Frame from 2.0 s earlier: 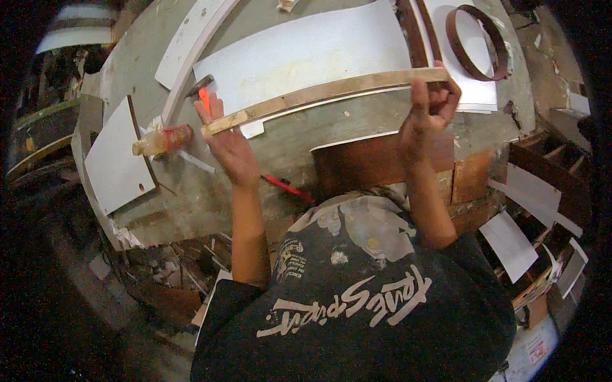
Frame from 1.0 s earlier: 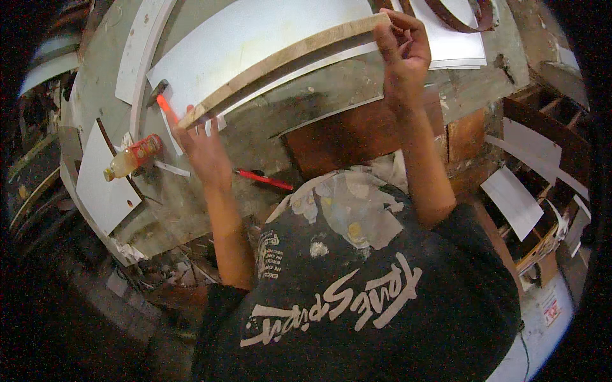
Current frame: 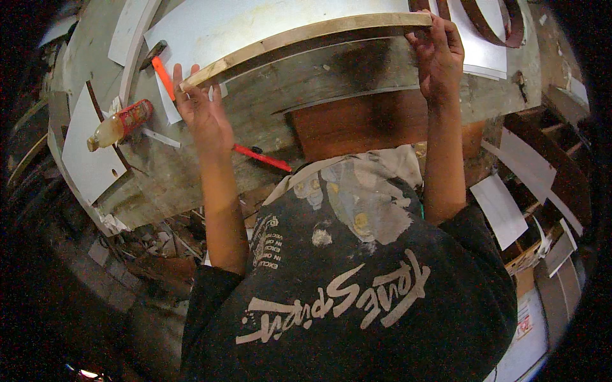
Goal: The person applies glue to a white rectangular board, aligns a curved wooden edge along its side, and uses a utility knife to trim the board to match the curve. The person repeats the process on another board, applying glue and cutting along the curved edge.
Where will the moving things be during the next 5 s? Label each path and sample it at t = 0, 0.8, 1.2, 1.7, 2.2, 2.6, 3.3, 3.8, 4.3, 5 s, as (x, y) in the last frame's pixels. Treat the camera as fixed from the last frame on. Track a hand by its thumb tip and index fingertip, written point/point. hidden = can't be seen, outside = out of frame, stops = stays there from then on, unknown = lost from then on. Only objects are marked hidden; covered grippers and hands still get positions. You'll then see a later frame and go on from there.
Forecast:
left hand: (186, 87)/(178, 68) (190, 85)/(191, 65) (193, 84)/(195, 64) (192, 87)/(202, 66) (199, 78)/(204, 61) (202, 75)/(194, 65) (208, 70)/(192, 62) (207, 71)/(192, 65) (218, 56)/(169, 51) (271, 58)/(270, 24)
right hand: (435, 21)/(427, 17) (428, 12)/(421, 11) (431, 14)/(423, 11) (437, 16)/(427, 11) (438, 16)/(432, 12) outside (395, 22)/(424, 1) (392, 21)/outside (434, 21)/(459, 14) (359, 27)/(361, 27)

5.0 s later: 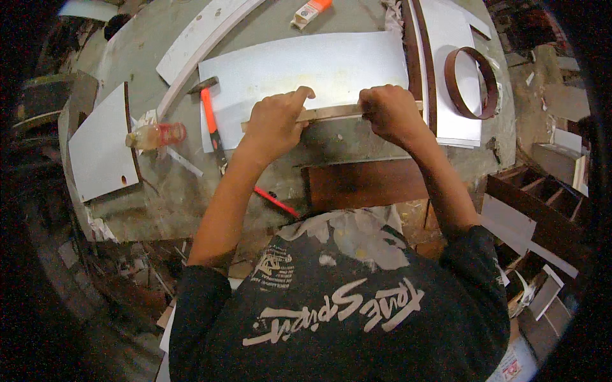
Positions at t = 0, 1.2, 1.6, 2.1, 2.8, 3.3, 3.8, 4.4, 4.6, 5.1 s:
white-faced wooden board: (332, 113) (321, 124) (321, 124) (321, 124) (287, 114) (283, 113) (286, 107) (310, 101) (318, 100) (323, 100)
red utility knife: (274, 201) (278, 198) (317, 167) (369, 89) (297, 113) (288, 119) (325, 112) (383, 105) (391, 105) (413, 105)
left hand: (303, 121)/(309, 94) (199, 186)/(186, 176) (285, 162)/(281, 147) (277, 134)/(236, 121) (277, 138)/(229, 125) (272, 133)/(228, 122) (267, 132)/(227, 122) (260, 134)/(226, 120) stops
right hand: (370, 108)/(371, 108) (276, 210)/(275, 195) (313, 184)/(289, 152) (372, 114)/(360, 106) (306, 110)/(295, 107) (295, 116)/(289, 113) (333, 108)/(324, 105) (389, 103)/(383, 100) (397, 103)/(388, 99) (421, 100)/(412, 96)

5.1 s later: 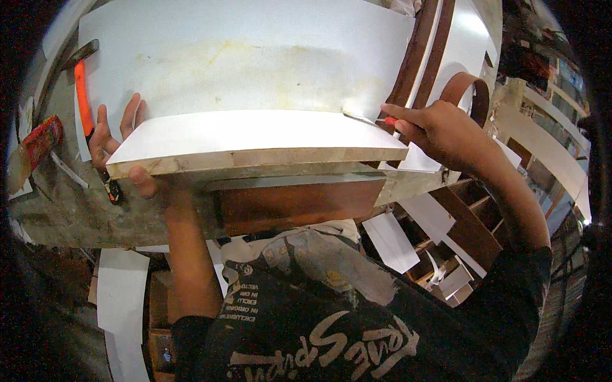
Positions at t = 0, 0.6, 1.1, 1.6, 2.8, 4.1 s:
white-faced wooden board: (256, 139) (266, 142) (271, 138) (166, 138) (256, 132) (272, 95)
red utility knife: (387, 121) (407, 125) (413, 124) (191, 108) (406, 124) (361, 121)
left hand: (138, 168)/(101, 121) (136, 172)/(101, 118) (138, 181)/(108, 120) (145, 164)/(100, 124) (133, 174)/(95, 122) (116, 102)/(113, 75)
right hand: (402, 123)/(389, 107) (413, 129)/(412, 117) (421, 126)/(405, 99) (205, 105)/(195, 90) (415, 128)/(408, 111) (363, 134)/(356, 134)

